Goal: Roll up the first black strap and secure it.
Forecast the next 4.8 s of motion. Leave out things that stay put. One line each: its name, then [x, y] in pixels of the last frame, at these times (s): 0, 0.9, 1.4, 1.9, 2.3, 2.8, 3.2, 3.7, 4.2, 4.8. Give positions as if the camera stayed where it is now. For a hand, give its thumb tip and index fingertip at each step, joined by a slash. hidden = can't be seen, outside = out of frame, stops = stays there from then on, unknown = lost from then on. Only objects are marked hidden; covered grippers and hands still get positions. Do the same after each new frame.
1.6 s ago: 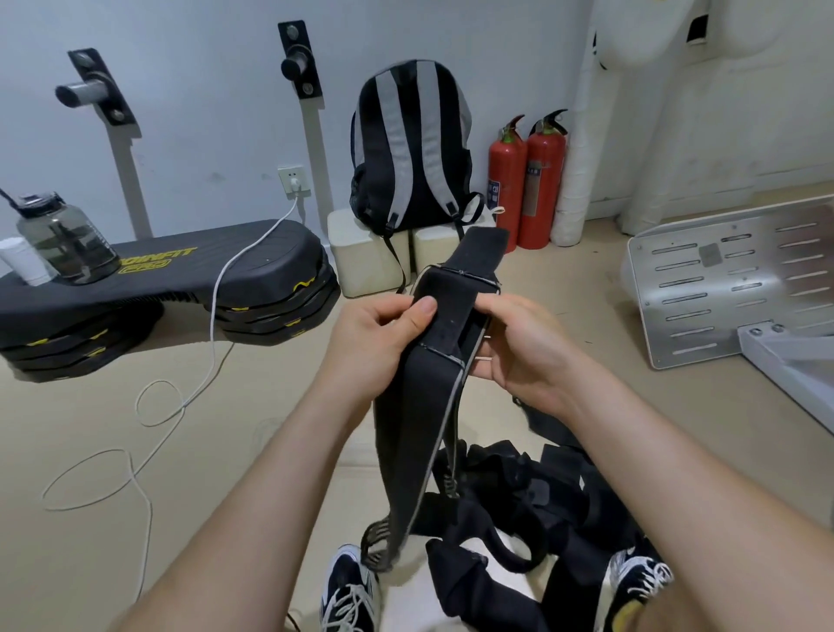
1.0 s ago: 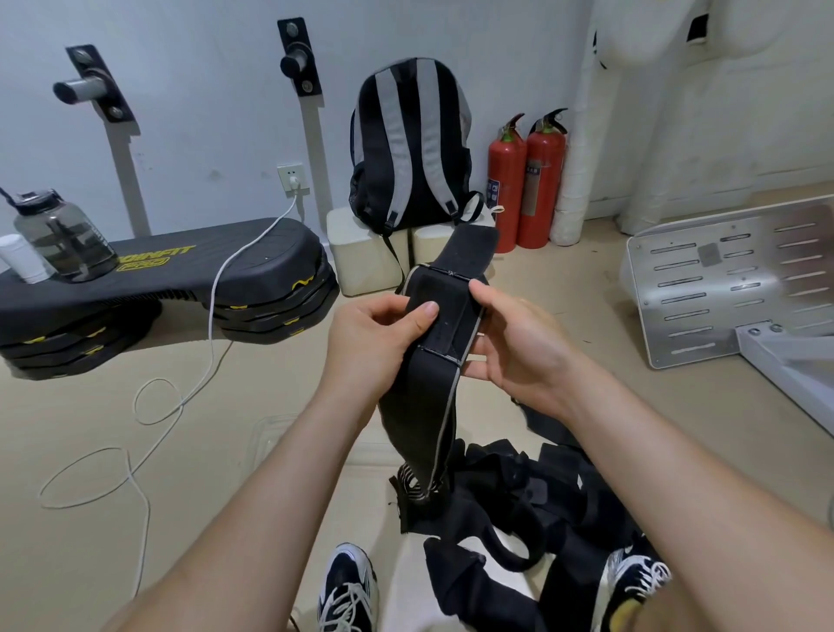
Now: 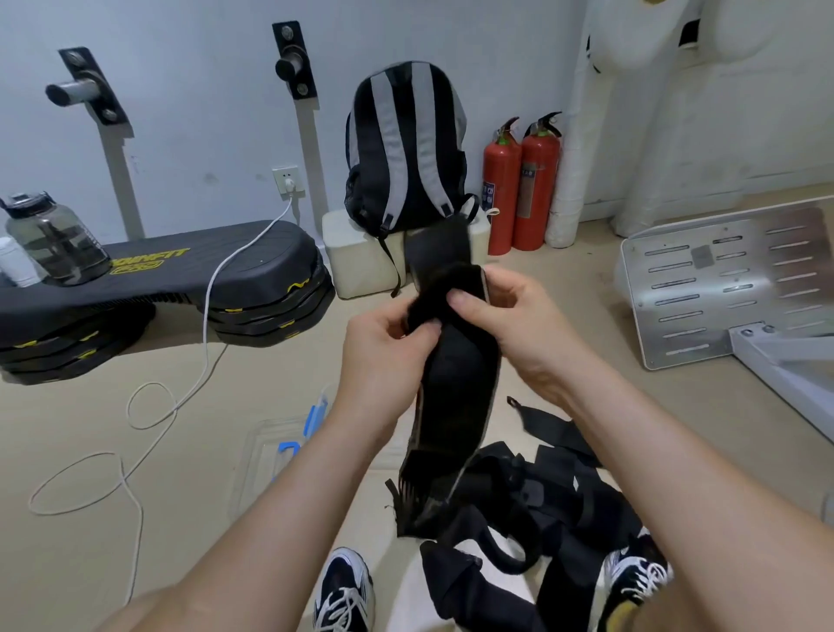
black strap with grey edging: [453, 365] [440, 366] [423, 335] [433, 339] [420, 334] [424, 349] [419, 343] [427, 359] [428, 373] [479, 416]
left hand: [434, 324]/[446, 300] [399, 289]/[413, 277] [406, 303]/[412, 262] [385, 270]/[405, 251] [372, 260]/[387, 233] [366, 256]/[382, 228] [362, 251]/[379, 225] [423, 292]/[410, 246] [413, 316]/[408, 266] [379, 283]/[381, 303]
right hand: [450, 295]/[442, 277] [447, 323]/[431, 316] [464, 314]/[464, 305] [446, 308]/[435, 315] [436, 324]/[432, 343] [427, 322]/[421, 327] [419, 333]/[427, 330] [429, 335]/[448, 299] [421, 322]/[436, 293] [452, 328]/[442, 332]

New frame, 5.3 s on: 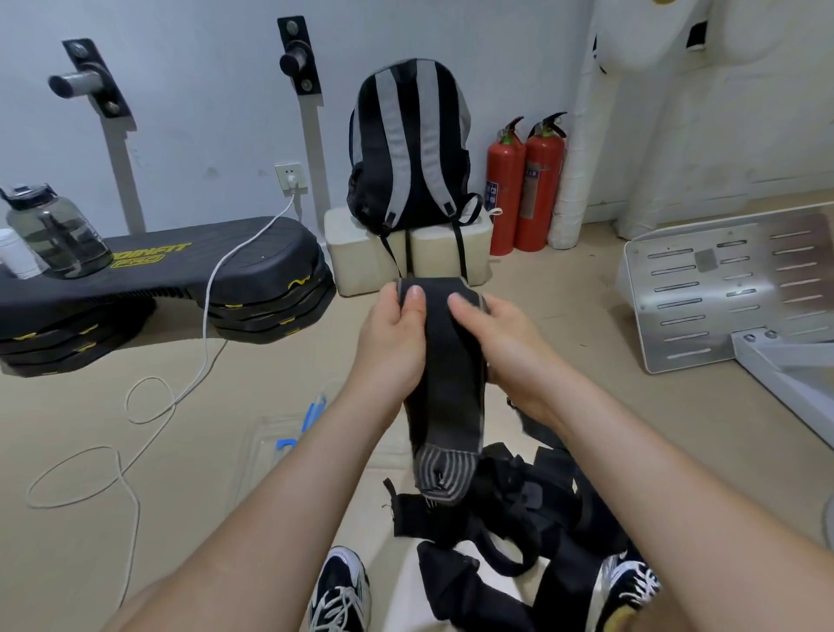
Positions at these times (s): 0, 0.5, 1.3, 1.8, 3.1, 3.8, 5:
black strap with grey edging: [447, 381] [466, 390] [458, 385] [457, 382] [483, 344] [479, 316] [500, 288]
left hand: [413, 286]/[430, 294] [469, 329]/[467, 310] [442, 319]/[453, 298] [450, 314]/[424, 287] [468, 363]/[443, 335] [461, 384]/[496, 342] [485, 338]/[459, 340]
right hand: [449, 298]/[432, 305] [468, 286]/[498, 276] [449, 334]/[466, 279] [444, 334]/[447, 326] [505, 280]/[496, 273] [475, 331]/[474, 252] [468, 317]/[504, 220]

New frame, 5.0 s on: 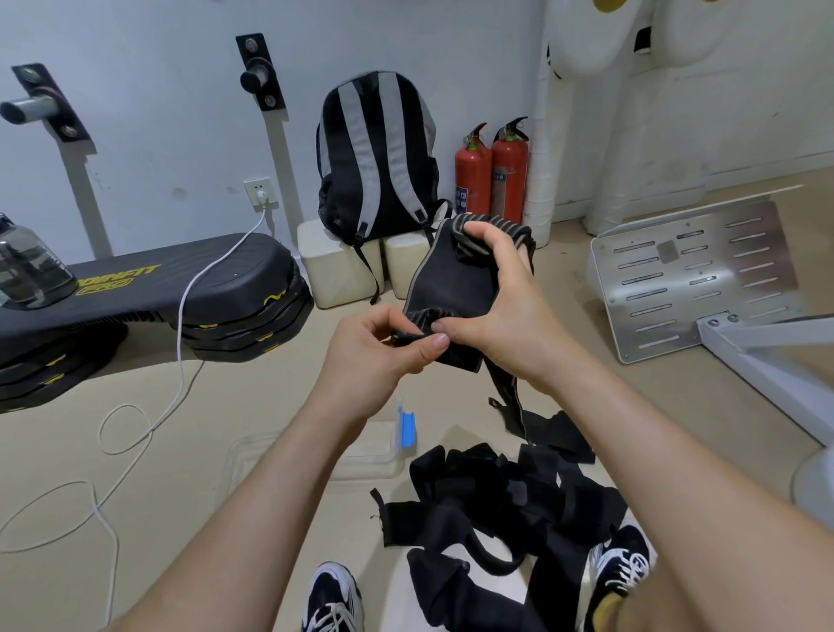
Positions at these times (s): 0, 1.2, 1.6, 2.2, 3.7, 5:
black strap with grey edging: [459, 293] [443, 324] [443, 330] [425, 343] [436, 357] [454, 367]
left hand: [447, 342]/[422, 347] [436, 337]/[428, 333] [432, 323]/[406, 330] [431, 338]/[418, 329] [404, 327]/[429, 304] [432, 340]/[436, 362]
right hand: [431, 324]/[459, 227] [439, 346]/[434, 271] [427, 337]/[426, 278] [427, 335]/[414, 289] [433, 317]/[411, 303] [430, 351]/[439, 353]

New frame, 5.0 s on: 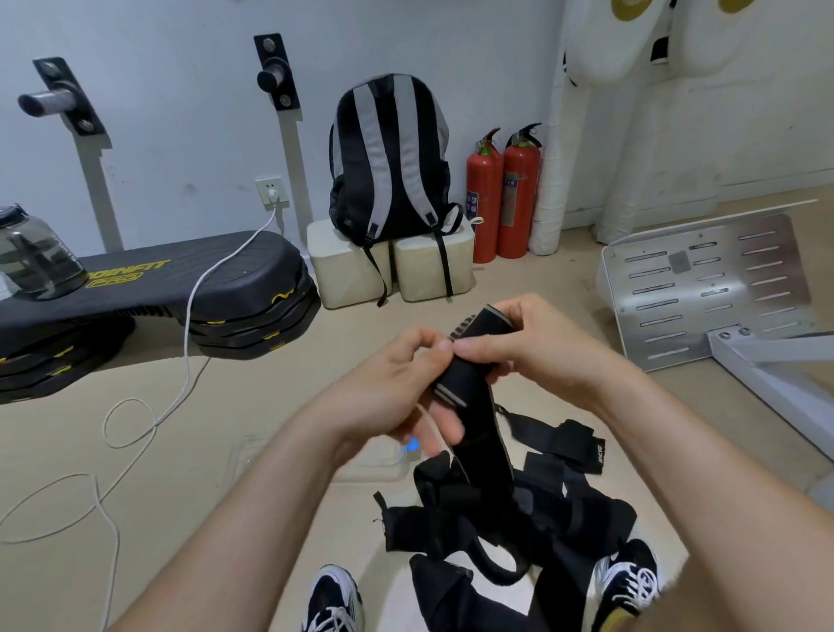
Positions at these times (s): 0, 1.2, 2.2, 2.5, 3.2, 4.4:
black strap with grey edging: [472, 371] [456, 366] [454, 365] [451, 369] [454, 377] [444, 373]
left hand: [450, 343]/[453, 366] [422, 307]/[423, 303] [418, 300]/[418, 298] [424, 316]/[421, 300] [443, 330]/[447, 298] [437, 341]/[454, 300]
right hand: [448, 354]/[457, 357] [445, 320]/[447, 303] [470, 277]/[429, 293] [447, 294]/[422, 314] [451, 310]/[434, 307] [443, 302]/[426, 302]

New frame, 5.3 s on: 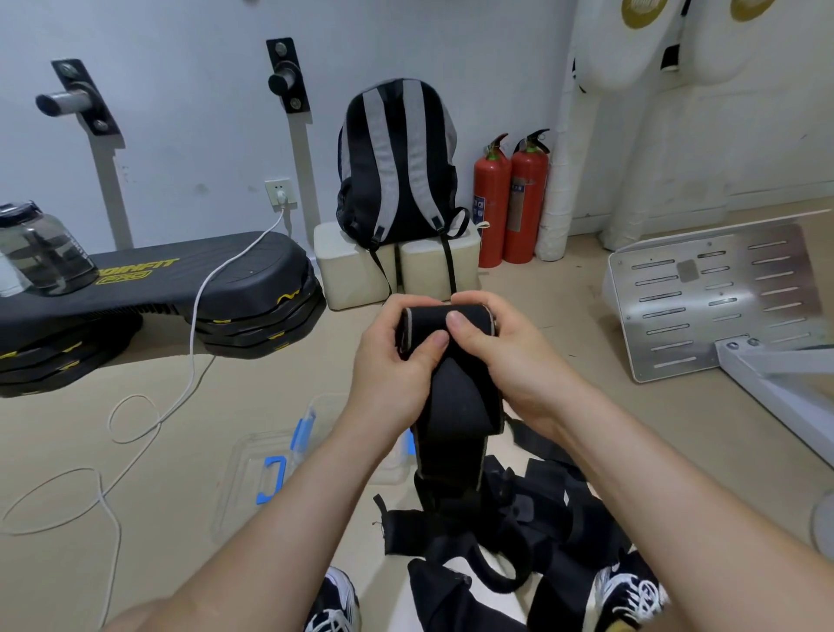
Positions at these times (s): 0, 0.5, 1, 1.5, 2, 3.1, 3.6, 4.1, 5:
black strap with grey edging: [451, 378] [451, 381] [488, 328] [494, 351] [524, 352] [496, 324] [478, 338] [446, 364] [453, 366]
left hand: [442, 332]/[444, 307] [444, 318]/[445, 301] [461, 362]/[472, 344] [495, 412]/[502, 386] [498, 478]/[474, 484] [464, 334]/[458, 364] [460, 313]/[469, 326] [430, 293]/[437, 302] [437, 317]/[439, 300]
right hand: [446, 313]/[443, 296] [451, 312]/[439, 304] [502, 276]/[486, 271] [518, 270]/[508, 262] [558, 250]/[570, 228] [521, 254]/[533, 235] [488, 274]/[496, 254] [443, 308]/[444, 287] [441, 309]/[440, 294]

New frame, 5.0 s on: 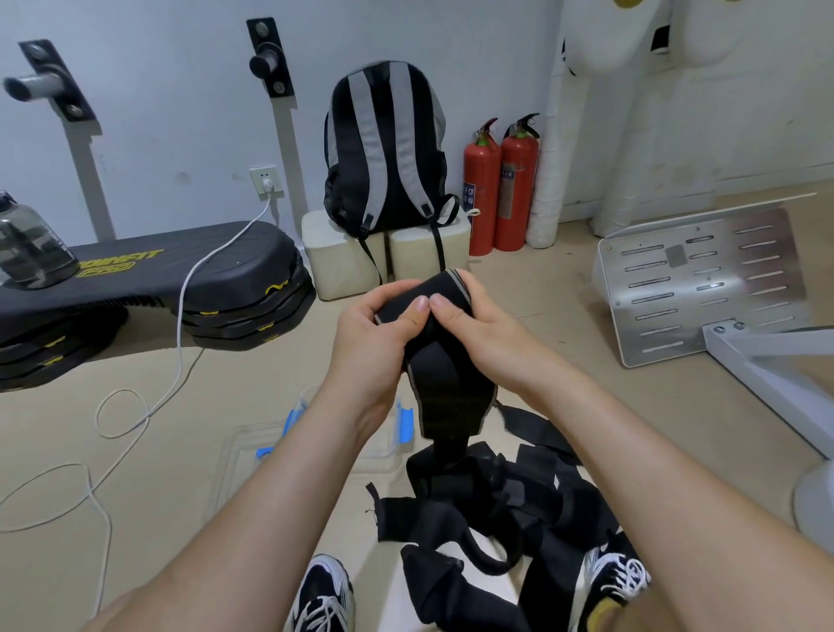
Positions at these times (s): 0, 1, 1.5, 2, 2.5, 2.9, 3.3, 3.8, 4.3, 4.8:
black strap with grey edging: [440, 352] [462, 364] [458, 354] [455, 356] [468, 334] [458, 346] [448, 345] [451, 351] [442, 346] [439, 354]
left hand: [423, 302]/[425, 286] [447, 338]/[451, 276] [446, 325]/[444, 293] [455, 325]/[440, 299] [465, 332]/[445, 308] [453, 331]/[461, 308] [433, 289]/[449, 303] [442, 284]/[451, 295] [433, 293]/[422, 274] [441, 319]/[443, 289]
right hand: [427, 294]/[426, 280] [449, 294]/[438, 312] [445, 285]/[435, 303] [444, 295]/[437, 301] [468, 292]/[471, 265] [450, 314]/[460, 272] [456, 343]/[438, 296] [443, 314]/[439, 288] [445, 278]/[419, 311] [437, 290]/[427, 300]

